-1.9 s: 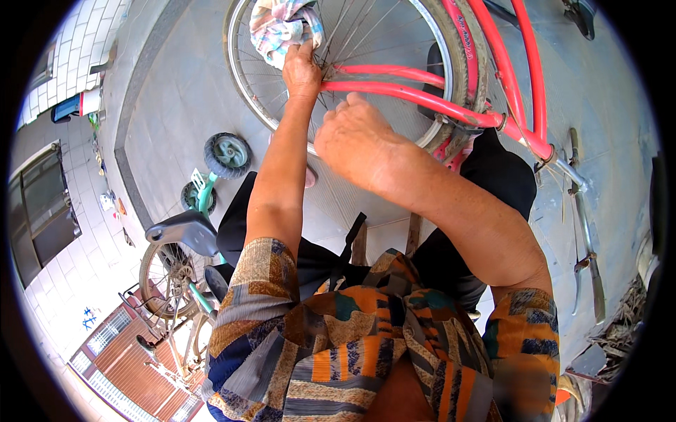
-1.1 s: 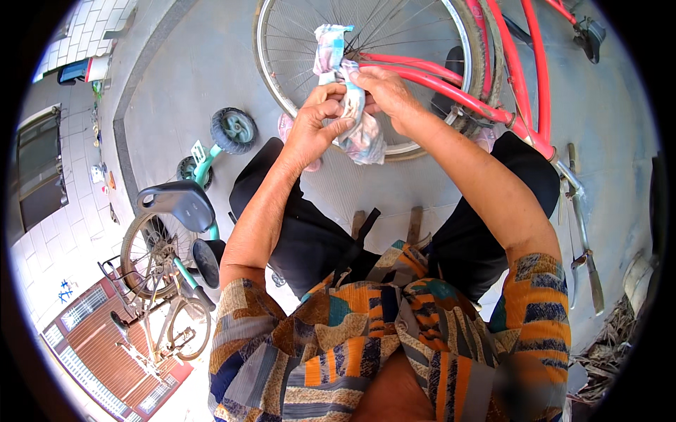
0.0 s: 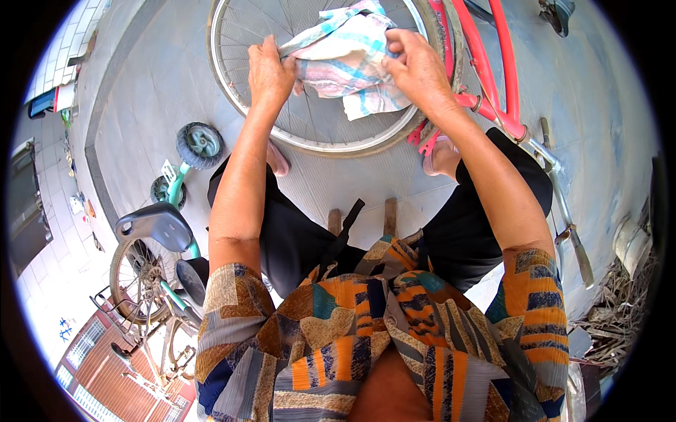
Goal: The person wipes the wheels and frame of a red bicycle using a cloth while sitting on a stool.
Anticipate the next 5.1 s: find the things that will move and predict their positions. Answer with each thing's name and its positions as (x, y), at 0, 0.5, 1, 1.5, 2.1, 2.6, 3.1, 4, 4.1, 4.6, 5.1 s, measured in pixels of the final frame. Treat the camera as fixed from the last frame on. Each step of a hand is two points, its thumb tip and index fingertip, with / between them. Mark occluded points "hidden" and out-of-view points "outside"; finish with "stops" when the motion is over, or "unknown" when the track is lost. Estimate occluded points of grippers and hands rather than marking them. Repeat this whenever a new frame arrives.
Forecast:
pastel plaid cloth: (344, 59) (340, 52) (347, 59) (344, 53) (345, 61) (346, 54) (354, 51) (369, 61) (375, 63) (367, 79) (347, 101)
left hand: (287, 58)/(274, 39) (340, 89)/(339, 58) (373, 79)/(370, 60) (331, 79)/(331, 56) (386, 91)/(380, 58) (339, 90)/(338, 57) (366, 94)/(353, 58) (338, 71)/(339, 64) (342, 74)/(343, 70) (351, 110)/(342, 104) (323, 122)/(325, 120)
right hand: (387, 61)/(391, 40) (361, 73)/(357, 59) (416, 87)/(408, 72) (358, 72)/(359, 63) (417, 85)/(411, 72) (364, 71)/(365, 66) (395, 77)/(391, 67) (401, 90)/(397, 86) (410, 92)/(404, 89) (400, 82)/(397, 80) (390, 128)/(388, 127)

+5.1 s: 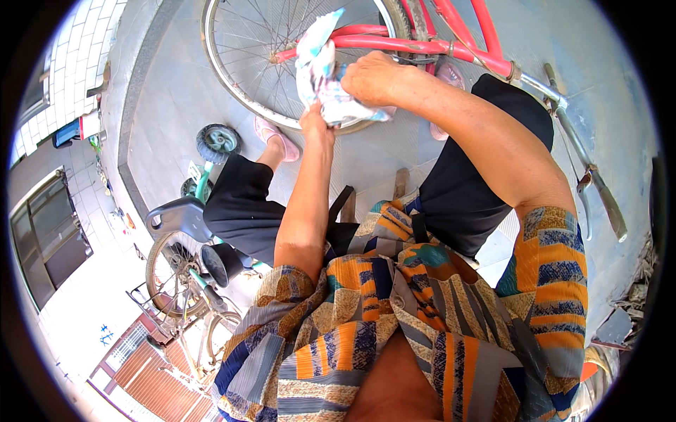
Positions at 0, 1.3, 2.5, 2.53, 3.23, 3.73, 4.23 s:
pastel plaid cloth: (327, 76) (320, 95) (326, 94) (330, 95) (329, 96) (344, 95) (333, 107)
left hand: (316, 101)/(319, 99) (295, 139)/(291, 122) (292, 123)/(293, 111) (293, 122)/(293, 110) (297, 121)/(298, 110) (309, 121)/(308, 111) (315, 114)/(301, 78)
right hand: (362, 88)/(363, 88) (333, 84)/(316, 71) (348, 74)/(348, 67) (354, 76)/(355, 69) (332, 74)/(338, 67) (376, 78)/(376, 75) (344, 89)/(332, 84)

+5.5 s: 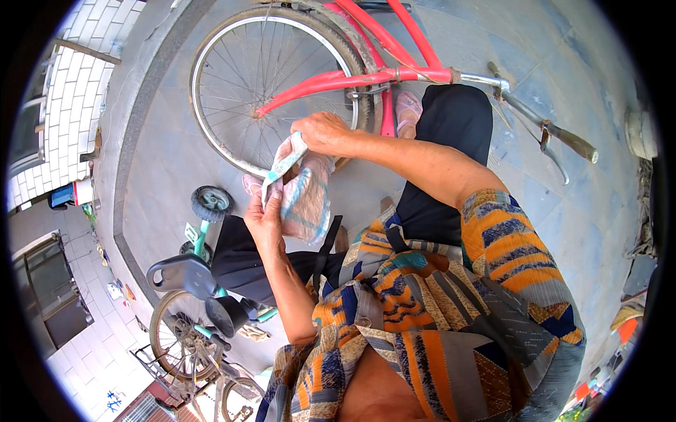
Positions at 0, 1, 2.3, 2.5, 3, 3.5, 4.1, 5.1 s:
pastel plaid cloth: (302, 190) (292, 48) (378, 55) (376, 53) (386, 59) (392, 64) (398, 65) (397, 65)
left hand: (276, 192)/(273, 186) (206, 72)/(209, 54) (349, 180)/(342, 166) (342, 182)/(335, 168) (344, 104)/(340, 78) (382, 81)/(378, 71) (388, 74)/(389, 51) (361, 48)/(347, 28)
right hand: (304, 135)/(301, 136) outside (432, 84)/(425, 67) (440, 81)/(432, 68) (460, 84)/(459, 73) (448, 60)/(446, 52) (426, 50)/(424, 47) (442, 59)/(441, 56)

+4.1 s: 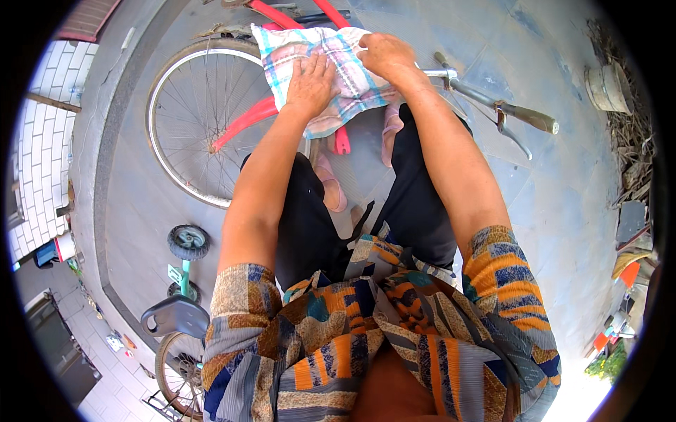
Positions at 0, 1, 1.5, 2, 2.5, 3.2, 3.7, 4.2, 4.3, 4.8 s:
pastel plaid cloth: (340, 76) (341, 75) (348, 73) (349, 72) (353, 76) (344, 65) (358, 54) (352, 75) (353, 71) (369, 73)
left hand: (333, 87)/(330, 63) (302, 66)/(285, 48) (324, 74)/(321, 73) (314, 62)/(311, 66) (345, 113)/(335, 102) (355, 110)/(352, 102) (360, 109)/(357, 101) (375, 118)/(374, 113) (380, 118)/(380, 111) (345, 102)/(340, 92)
right hand: (365, 55)/(364, 52) (385, 60)/(384, 57) (374, 41)/(374, 40) (329, 74)/(327, 72) (389, 68)/(382, 62) (372, 74)/(364, 69) (364, 72)/(365, 61) (353, 74)/(351, 68) (363, 75)/(360, 69) (386, 40)/(382, 36)

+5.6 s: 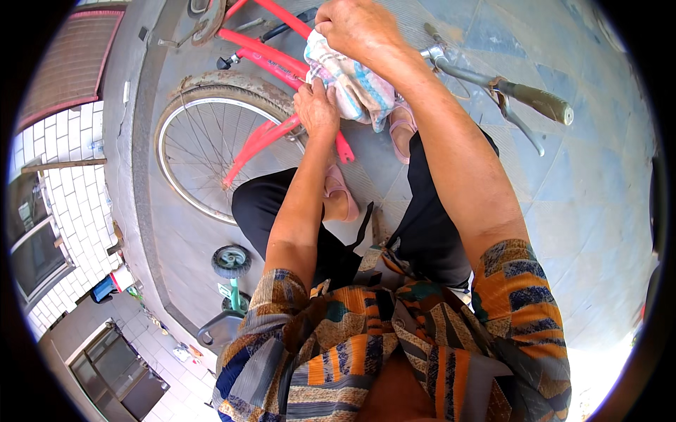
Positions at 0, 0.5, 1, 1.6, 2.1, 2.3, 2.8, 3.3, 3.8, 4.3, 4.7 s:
pastel plaid cloth: (351, 80) (314, 81) (320, 83) (317, 81) (318, 84) (324, 69) (328, 75) (374, 77) (408, 75) (409, 76) (417, 69)
left hand: (329, 91)/(319, 80) (262, 57)/(259, 53) (301, 58)/(277, 59) (302, 67)/(302, 68) (353, 59)/(346, 53) (340, 46)/(332, 34) (349, 56)/(346, 55) (366, 53)/(367, 49) (419, 65)/(417, 50) (400, 69)/(399, 57) (427, 57)/(428, 58)
right hand: (325, 25)/(325, 27) (305, 27)/(305, 25) (315, 12)/(318, 15) (321, 6)/(325, 8) outside/(323, 1) outside outside (282, 21)/(274, 20) (285, 34)/(276, 34) (290, 35)/(280, 34) (274, 42)/(264, 41)

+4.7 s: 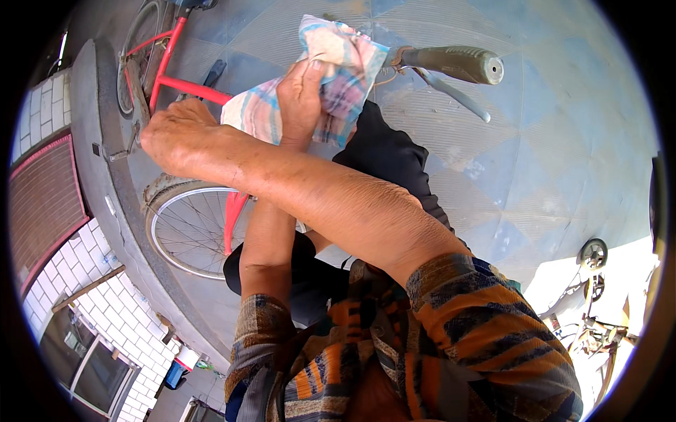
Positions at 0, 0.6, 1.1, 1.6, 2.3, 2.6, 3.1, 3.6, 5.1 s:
pastel plaid cloth: (319, 84) (347, 79) (348, 74) (354, 76) (272, 121) (271, 128) (276, 129) (281, 137) (278, 142)
left hand: (321, 68)/(326, 65) (372, 51)/(372, 57) (338, 97)/(339, 72) (296, 83)/(288, 80) (248, 163)/(242, 165) (269, 172)/(265, 167) (264, 133)/(263, 110) (259, 110)/(262, 97) (260, 111)/(268, 101)
right hand: (176, 152)/(171, 154) (198, 197)/(196, 198) (196, 209)/(195, 211) (187, 217)/(187, 219) (187, 220)/(185, 220) (189, 214)/(187, 213) (189, 211)/(189, 214) (184, 209)/(187, 212) (166, 236)/(166, 240)

